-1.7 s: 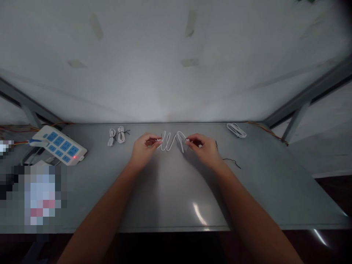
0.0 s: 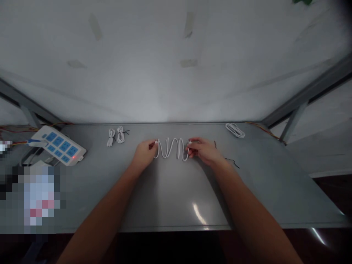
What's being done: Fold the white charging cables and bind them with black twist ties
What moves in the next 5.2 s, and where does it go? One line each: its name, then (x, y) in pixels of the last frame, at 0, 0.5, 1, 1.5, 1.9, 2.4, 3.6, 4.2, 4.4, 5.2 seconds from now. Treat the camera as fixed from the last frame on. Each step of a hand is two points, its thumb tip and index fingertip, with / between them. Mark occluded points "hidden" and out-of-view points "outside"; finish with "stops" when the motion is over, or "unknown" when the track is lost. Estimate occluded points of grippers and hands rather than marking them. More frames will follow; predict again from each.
white charging cable: (173, 148) (175, 154) (170, 147) (169, 146) (177, 150) (178, 150) (171, 145) (168, 144) (165, 144) (168, 152)
black twist tie: (216, 146) (216, 146) (216, 146) (210, 148) (184, 152) (173, 152) (168, 146) (167, 147) (166, 147) (173, 150)
left hand: (158, 144)/(160, 147) (172, 150)/(175, 149) (166, 141)/(170, 142) (166, 141)/(168, 142) (174, 148)/(174, 146) (177, 147)/(177, 147) (169, 143)/(170, 142) (168, 143)/(167, 141) (164, 141)/(164, 140) (172, 149)/(172, 145)
right hand: (186, 145)/(189, 141) (176, 152)/(177, 146) (183, 144)/(182, 141) (210, 151)/(214, 151) (182, 146)/(186, 148) (174, 150)/(175, 149) (171, 150)/(170, 151) (174, 153)/(168, 152) (174, 154)/(169, 155) (177, 148)/(171, 150)

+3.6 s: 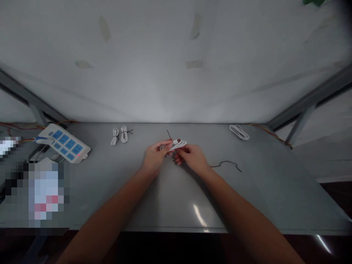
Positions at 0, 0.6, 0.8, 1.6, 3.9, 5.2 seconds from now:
white charging cable: (174, 146) (172, 145) (169, 144) (171, 153) (176, 147) (169, 142)
left hand: (173, 144)/(173, 142) (171, 143)/(171, 142) (168, 142)/(167, 141) (175, 150)/(175, 145) (170, 144)/(177, 145) (163, 148)/(163, 138)
right hand: (174, 150)/(173, 152) (177, 154)/(171, 152) (177, 155)/(172, 155) (181, 149)/(174, 150) (180, 148)/(181, 150) (183, 147)/(184, 137)

